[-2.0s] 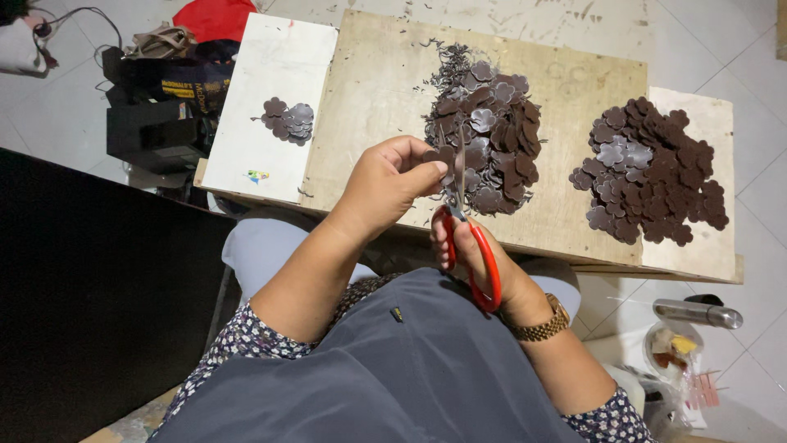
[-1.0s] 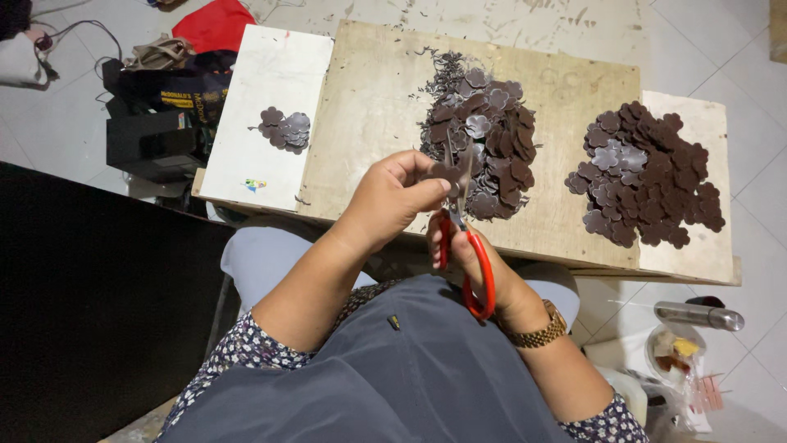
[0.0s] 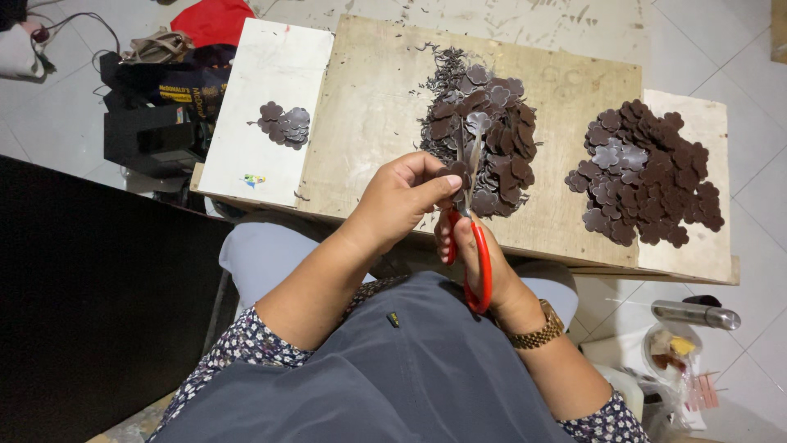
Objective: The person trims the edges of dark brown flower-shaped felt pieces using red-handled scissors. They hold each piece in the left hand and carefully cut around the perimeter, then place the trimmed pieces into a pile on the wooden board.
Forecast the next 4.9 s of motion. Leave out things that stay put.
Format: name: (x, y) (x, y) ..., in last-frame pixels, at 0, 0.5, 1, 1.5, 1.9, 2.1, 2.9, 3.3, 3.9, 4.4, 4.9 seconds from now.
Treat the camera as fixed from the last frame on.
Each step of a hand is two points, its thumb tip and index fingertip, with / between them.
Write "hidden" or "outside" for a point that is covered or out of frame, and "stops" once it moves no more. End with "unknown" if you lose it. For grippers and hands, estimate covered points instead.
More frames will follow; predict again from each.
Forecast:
red-handled scissors: (465, 212) (463, 216) (465, 211) (463, 212) (459, 209) (456, 209) (458, 206) (451, 215) stops
dark brown felt flower: (455, 180) (450, 177) (452, 176) (447, 179) (442, 174) (436, 173) (423, 164) (419, 158) (424, 161) stops
left hand: (452, 180)/(450, 182) (447, 173)/(447, 174) (452, 172)/(450, 173) (446, 173)/(442, 174) (442, 169)/(438, 170) (438, 168)/(435, 168) (431, 167)/(431, 162) (428, 166)/(434, 155) (432, 168)/(425, 149) (436, 165)/(425, 146) (440, 164)/(426, 146)
right hand: (462, 219)/(443, 236) (466, 233)/(435, 241) (461, 218)/(444, 235) (460, 219)/(445, 241) (460, 217)/(445, 242) (458, 218)/(447, 246) (452, 215)/(448, 241) (441, 226)/(434, 240) (445, 225)/(430, 244) (446, 227)/(428, 242) (447, 217)/(432, 241)

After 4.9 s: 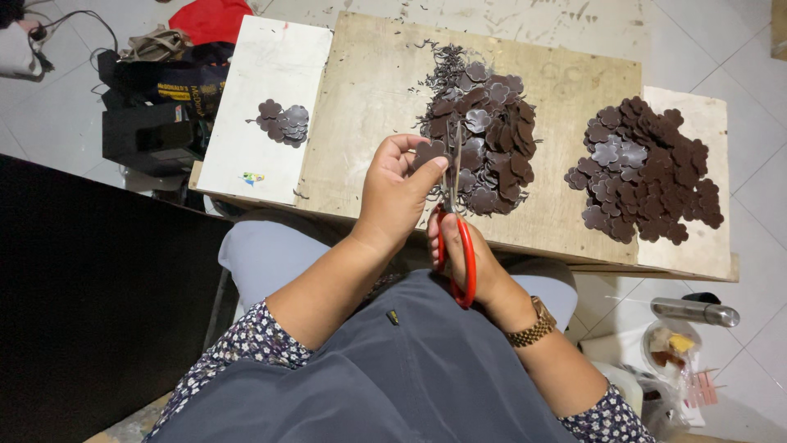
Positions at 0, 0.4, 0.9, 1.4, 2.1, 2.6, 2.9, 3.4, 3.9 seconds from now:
red-handled scissors: (450, 208) (451, 204) (450, 210) (446, 218) (442, 219) (443, 223) stops
dark brown felt flower: (430, 156) (430, 154) (422, 154) (416, 162) (412, 166) (417, 167) (419, 167) (428, 169) (433, 169)
left hand: (441, 161)/(426, 143) (441, 160)/(426, 142) (430, 157)/(427, 152) (422, 171)/(409, 145) (418, 176)/(400, 150) (418, 176)/(400, 151) (421, 176)/(400, 154) (428, 180)/(411, 159) (431, 176)/(421, 171)
right hand: (448, 215)/(433, 238) (451, 211)/(434, 238) (445, 221)/(433, 237) (443, 230)/(432, 244) (443, 230)/(437, 252) (441, 237)/(432, 249) (446, 230)/(435, 251) (445, 238)/(431, 246) (451, 232)/(434, 248)

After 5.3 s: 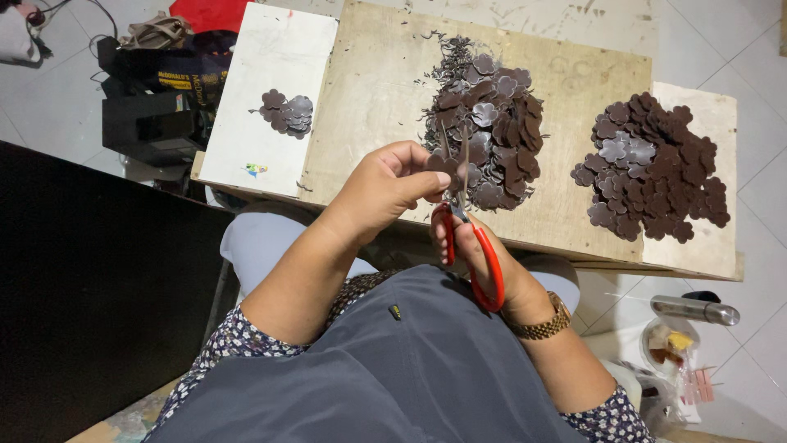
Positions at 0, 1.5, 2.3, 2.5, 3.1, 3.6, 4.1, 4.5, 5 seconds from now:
red-handled scissors: (459, 214) (460, 207) (453, 211) (453, 210) (463, 201) (528, 193) (584, 184) stops
dark brown felt flower: (443, 172) (439, 168) (427, 160) (428, 160) (425, 155) (420, 160) (411, 160) (291, 108) (286, 108)
left hand: (442, 179)/(439, 176) (444, 169)/(443, 164) (431, 164)/(432, 164) (433, 162)/(432, 163) (428, 162)/(434, 155) (411, 169)/(427, 147) (397, 160)/(413, 151) (303, 104)/(294, 100) (308, 106)/(278, 79)
right hand: (465, 225)/(438, 241) (459, 216)/(446, 236) (451, 218)/(446, 243) (451, 218)/(445, 242) (458, 207)/(452, 236) (521, 192)/(504, 212) (558, 174)/(554, 194) stops

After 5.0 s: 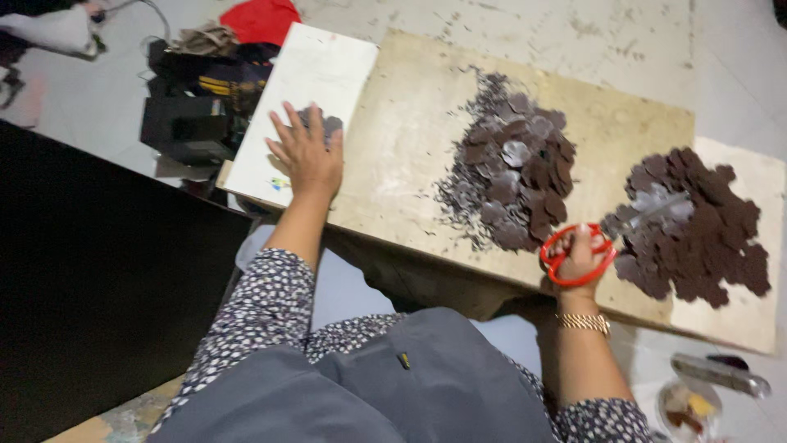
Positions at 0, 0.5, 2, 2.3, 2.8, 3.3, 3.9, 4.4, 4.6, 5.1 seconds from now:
red-handled scissors: (607, 233) (608, 236) (589, 229) (593, 226) (592, 227) (616, 188) (637, 180) (660, 204) (610, 201) (578, 214)
dark brown felt flower: hidden hidden hidden hidden (488, 179) (519, 168) (517, 177) (462, 232) (447, 247) (447, 244)
left hand: (339, 128)/(314, 100) (485, 255)/(494, 196) (496, 214)/(497, 195) (495, 212)/(495, 201) (484, 188)/(479, 183) (503, 173)/(502, 158) (495, 182)/(506, 168) (511, 187)/(504, 187) (444, 157)/(437, 143) (440, 258)/(447, 245)
right hand: (583, 220)/(574, 238) (574, 226)/(567, 236) (561, 219)/(551, 230) (563, 216)/(554, 228) (564, 217)/(552, 231) (550, 185)/(555, 194) (563, 183)/(565, 189) (562, 203)/(585, 213) (554, 195)/(565, 204) (531, 209)/(538, 218)

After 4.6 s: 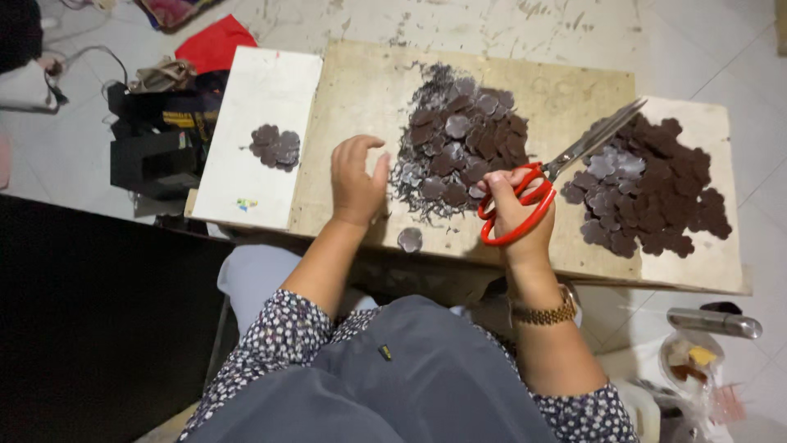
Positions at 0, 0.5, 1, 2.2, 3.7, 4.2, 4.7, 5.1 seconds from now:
red-handled scissors: (548, 172) (528, 189) (516, 191) (467, 197) (455, 201) (456, 199) (455, 203) (455, 205)
dark brown felt flower: (411, 240) (411, 237) (443, 209) (436, 138) (429, 140) (430, 138) (426, 143) (427, 146)
left hand: (393, 155)/(384, 143) (410, 251)/(414, 238) (425, 200)/(440, 211) (436, 144)/(436, 136) (435, 143)/(423, 130) (435, 141)/(426, 129) (431, 146)/(418, 124) (427, 146)/(425, 139)
right hand: (498, 174)/(510, 182) (484, 191)/(493, 199) (461, 206)/(478, 209) (428, 230)/(443, 217) (454, 216)/(430, 223) (459, 210)/(438, 230) (457, 214)/(442, 236) (457, 217)/(441, 237)

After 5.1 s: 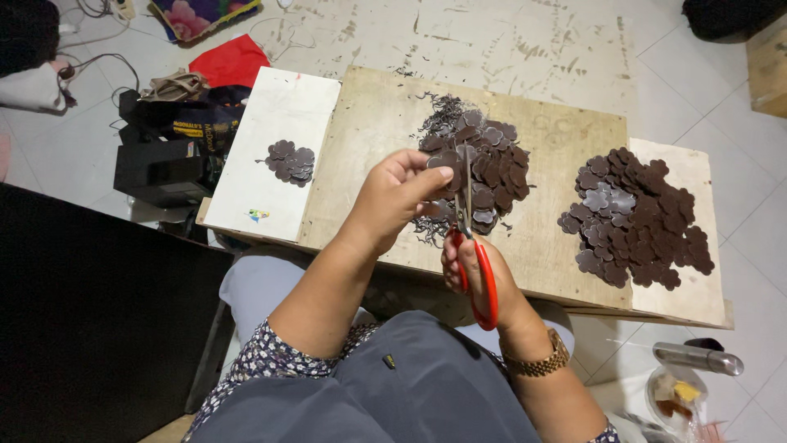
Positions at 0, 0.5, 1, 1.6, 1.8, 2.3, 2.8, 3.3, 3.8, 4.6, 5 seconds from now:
dark brown felt flower: (445, 172) (447, 179) (443, 180) (442, 181) (441, 185) (441, 185) (439, 185) (440, 188) (444, 192) (449, 200) (452, 203)
left hand: (444, 172)/(440, 165) (447, 188)/(442, 200) (445, 188)/(439, 200) (442, 188)/(436, 201) (440, 194)/(435, 205) (441, 193)/(437, 203) (439, 186)/(441, 188) (440, 191)/(438, 195) (443, 195)/(443, 194) (451, 200)/(449, 199) (453, 200)/(452, 200)
right hand: (468, 240)/(451, 258) (476, 246)/(449, 264) (472, 248)/(449, 264) (469, 249)/(449, 267) (469, 251)/(445, 265) (471, 247)/(448, 266) (465, 246)/(446, 266) (468, 247)/(444, 268) (467, 253)/(442, 268) (475, 252)/(442, 261) (477, 255)/(443, 265)

